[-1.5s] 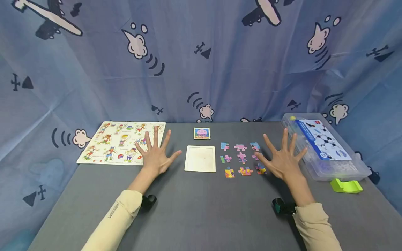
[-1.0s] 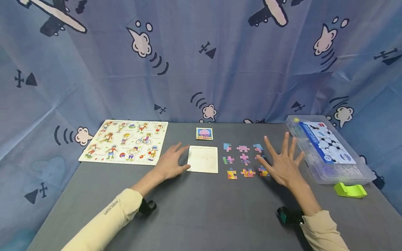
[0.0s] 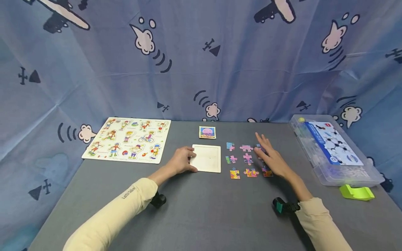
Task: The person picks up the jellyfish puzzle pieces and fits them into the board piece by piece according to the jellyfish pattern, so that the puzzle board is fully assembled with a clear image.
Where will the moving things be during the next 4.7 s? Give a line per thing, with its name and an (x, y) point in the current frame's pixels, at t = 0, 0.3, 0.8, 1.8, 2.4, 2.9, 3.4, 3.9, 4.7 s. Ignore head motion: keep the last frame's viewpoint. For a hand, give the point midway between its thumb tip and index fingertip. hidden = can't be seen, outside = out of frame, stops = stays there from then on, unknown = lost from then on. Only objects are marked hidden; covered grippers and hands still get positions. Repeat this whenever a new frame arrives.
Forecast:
blue corner puzzle piece with pink patch: (231, 146) (231, 146) (231, 146) (230, 146) (231, 144) (230, 148) (226, 149) (219, 149) (208, 149)
right hand: (262, 141) (259, 139) (251, 143) (239, 145) (242, 143) (241, 146) (237, 147) (229, 147) (219, 147)

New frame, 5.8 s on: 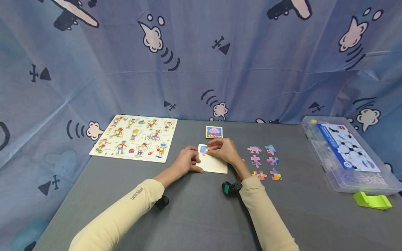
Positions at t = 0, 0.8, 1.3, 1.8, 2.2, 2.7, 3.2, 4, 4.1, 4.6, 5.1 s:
right hand: (214, 148) (214, 149) (222, 146) (238, 143) (251, 143) (265, 146) stops

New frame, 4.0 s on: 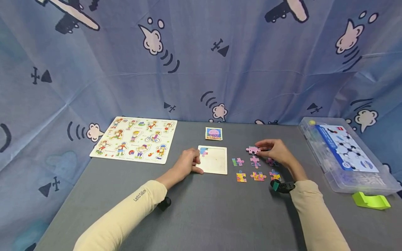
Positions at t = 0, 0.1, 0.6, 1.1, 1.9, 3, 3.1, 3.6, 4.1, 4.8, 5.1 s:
pink jellyfish head puzzle piece: (253, 150) (253, 151) (252, 150) (252, 149) (246, 149) (222, 149) (220, 149) (214, 150) stops
right hand: (262, 149) (262, 150) (262, 149) (262, 148) (256, 149) (232, 150) (230, 149) (224, 150) stops

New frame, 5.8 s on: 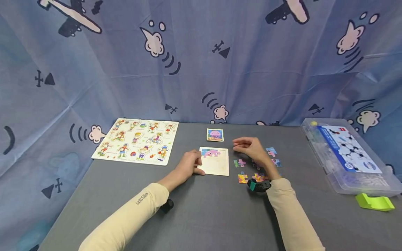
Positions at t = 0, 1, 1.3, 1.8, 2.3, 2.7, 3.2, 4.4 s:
blue corner puzzle piece with pink edge: (271, 151) (271, 151) (271, 151) (270, 152) (269, 151) (273, 150) (271, 152) (254, 151)
right hand: (240, 145) (278, 147) (283, 149) (281, 150) (280, 151) (284, 149) (282, 152) (265, 151)

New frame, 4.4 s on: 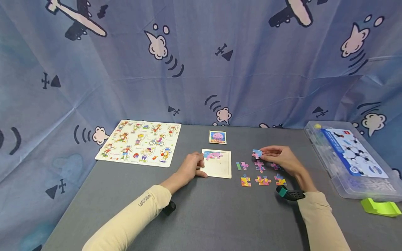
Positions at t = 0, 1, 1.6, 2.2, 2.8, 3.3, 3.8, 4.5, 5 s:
blue corner puzzle piece with pink edge: (257, 153) (239, 154) (229, 154) (225, 155) stops
right hand: (268, 154) (249, 153) (240, 154) (234, 156) (234, 156) (244, 156) (252, 165) (252, 163) (252, 161)

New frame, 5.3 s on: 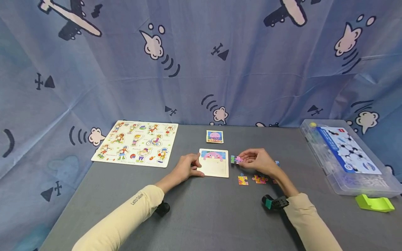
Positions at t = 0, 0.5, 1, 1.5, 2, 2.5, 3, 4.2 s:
green and pink puzzle piece: (237, 160) (228, 159) (217, 160) (209, 161) stops
right hand: (246, 161) (238, 160) (227, 161) (218, 161) (214, 160) (214, 161) (215, 159) (240, 151)

